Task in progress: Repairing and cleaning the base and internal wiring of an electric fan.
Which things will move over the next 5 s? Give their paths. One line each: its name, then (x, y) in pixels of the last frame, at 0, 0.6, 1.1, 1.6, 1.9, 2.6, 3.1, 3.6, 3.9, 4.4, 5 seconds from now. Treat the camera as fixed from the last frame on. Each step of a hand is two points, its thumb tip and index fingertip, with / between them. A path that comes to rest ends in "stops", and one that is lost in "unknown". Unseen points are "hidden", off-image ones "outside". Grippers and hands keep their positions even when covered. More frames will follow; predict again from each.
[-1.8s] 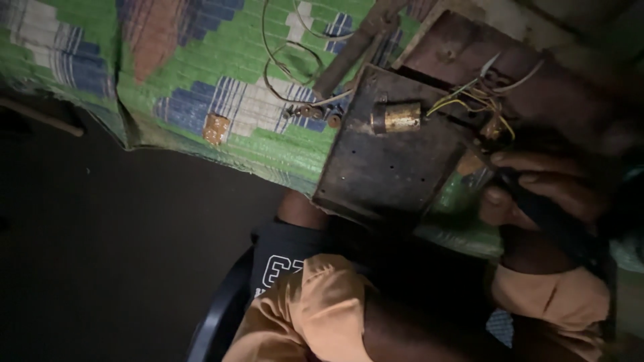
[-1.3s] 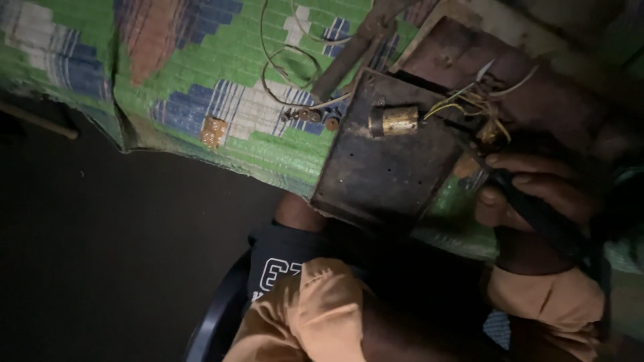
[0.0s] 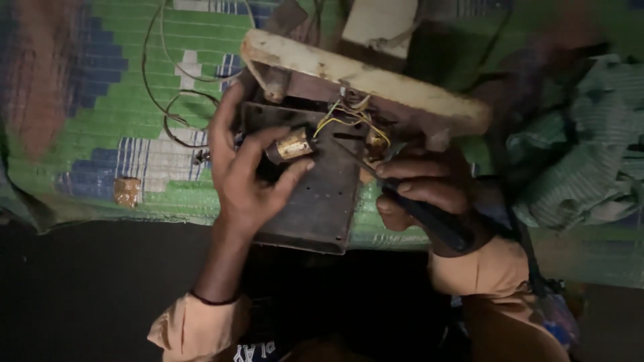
black-handled screwdriver: (408, 201) (404, 195) (402, 196) (403, 197) (401, 198) (415, 191) (351, 246) (342, 244) (333, 239) (344, 249) (323, 232)
left hand: (312, 160)/(283, 132) (293, 176)/(286, 167) (303, 181)/(287, 184) (220, 147)/(216, 163) (285, 150)/(274, 139) (286, 203)/(269, 214) (186, 121)/(183, 109) (205, 136)/(201, 127) (209, 135)/(205, 126) (208, 139)/(204, 131) (213, 146)/(195, 134)
right hand: (378, 201)/(410, 187) (371, 193)/(404, 180) (368, 193)/(407, 182) (368, 193)/(401, 180) (368, 192)/(401, 181) (378, 184)/(408, 170) (331, 246)/(343, 206) (322, 230)/(329, 200) (311, 224)/(313, 199) (325, 235)/(329, 214) (306, 216)/(306, 200)

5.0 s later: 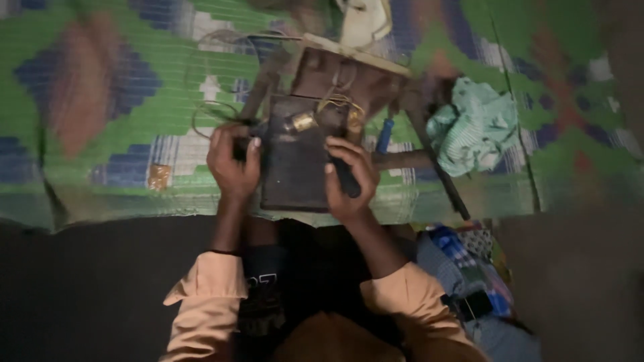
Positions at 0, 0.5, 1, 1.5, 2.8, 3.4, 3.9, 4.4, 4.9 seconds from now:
black-handled screwdriver: (340, 169) (325, 175) (209, 145) (213, 152) (221, 154) stops
green checked cloth: (473, 127) (473, 127) (476, 124) (532, 134) (427, 129) (420, 128) (421, 127) (412, 126) (422, 127)
left hand: (255, 138)/(243, 131) (279, 169)/(289, 153) (220, 124)/(216, 128) (222, 125)/(217, 129) (231, 131)/(224, 132) stops
right hand: (329, 161)/(330, 148) (352, 192)/(343, 170) (454, 159)/(465, 156) outside (356, 92)/(364, 93) (308, 106)/(308, 91) (303, 110)/(311, 95) (312, 94)/(320, 82) (314, 85)/(302, 57)

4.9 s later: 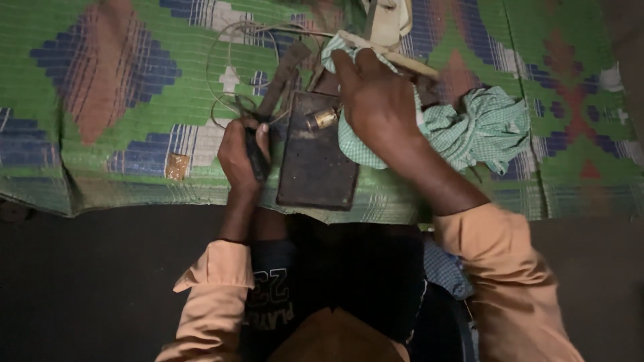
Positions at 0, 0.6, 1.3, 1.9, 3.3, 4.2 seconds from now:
green checked cloth: (453, 131) (457, 131) (480, 131) (505, 121) (486, 133) (485, 133)
right hand: (348, 83)/(339, 54) (347, 81)/(345, 55) (370, 95)/(371, 70) (474, 110)/(482, 98) (421, 110)/(430, 97) (417, 119)/(419, 97)

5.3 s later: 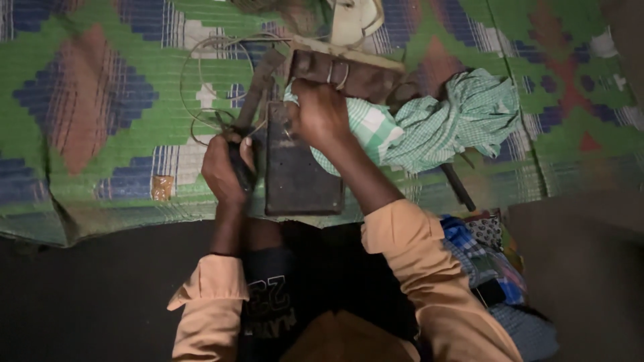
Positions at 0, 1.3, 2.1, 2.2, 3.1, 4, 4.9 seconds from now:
green checked cloth: (428, 126) (434, 126) (441, 120) (444, 121) (436, 121) (441, 123) (442, 121)
right hand: (288, 104)/(297, 95) (334, 87)/(343, 75) (327, 88)/(314, 60) (333, 84)/(332, 68) (298, 84)/(293, 62) (321, 65)/(312, 36) (359, 73)/(347, 55)

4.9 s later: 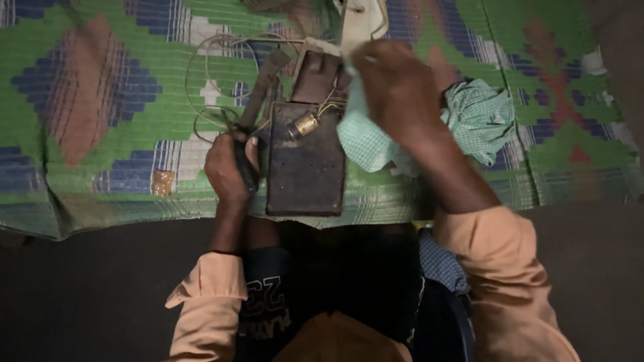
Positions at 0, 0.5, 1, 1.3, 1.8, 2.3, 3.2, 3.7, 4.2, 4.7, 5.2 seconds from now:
black-handled screwdriver: (241, 159) (245, 157) (241, 154) (241, 154) (325, 184) (334, 190) (384, 205) (404, 226) (381, 238) (377, 237) (386, 239)
green checked cloth: (448, 123) (455, 122) (453, 118) (447, 123) (463, 126) (466, 132) (476, 129) (463, 131) (473, 133) stops
left hand: (251, 136)/(242, 137) (254, 135)/(244, 135) (254, 134)/(245, 136) (252, 132)/(242, 132) (356, 163)/(343, 155) (365, 172)/(353, 169) (392, 202)/(401, 189) (361, 177)/(358, 166) (367, 180)/(367, 178) (372, 184)/(372, 180) (374, 200)/(367, 182)
right hand: (367, 74)/(356, 56) (493, 90)/(503, 89) (409, 96)/(407, 76) (396, 130)/(397, 114) (400, 157)/(404, 145) (412, 165)/(423, 163) (403, 242)/(416, 208) (407, 239)/(408, 214) (384, 251)/(382, 229) (381, 253)/(379, 231) (387, 252)/(390, 231)

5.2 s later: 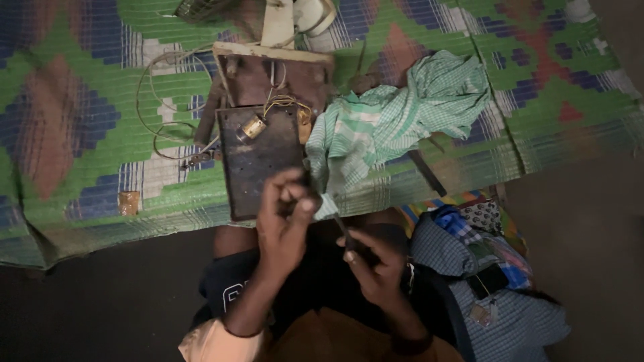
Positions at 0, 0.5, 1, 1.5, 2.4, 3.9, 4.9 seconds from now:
black-handled screwdriver: (348, 237) (346, 240) (343, 213) (364, 166) (333, 140) (313, 160) (321, 192)
left hand: (312, 201)/(304, 184) (322, 210)/(327, 204) (351, 233)/(351, 225) (284, 155)/(286, 150) (191, 148)/(186, 148) (198, 150)/(194, 154) (283, 143)/(290, 133)
right hand: (350, 251)/(351, 229) (360, 250)/(352, 231) (328, 247)/(344, 199) (351, 156)/(346, 136) (323, 119)/(325, 100) (311, 118)/(308, 99) (310, 154)/(302, 159)

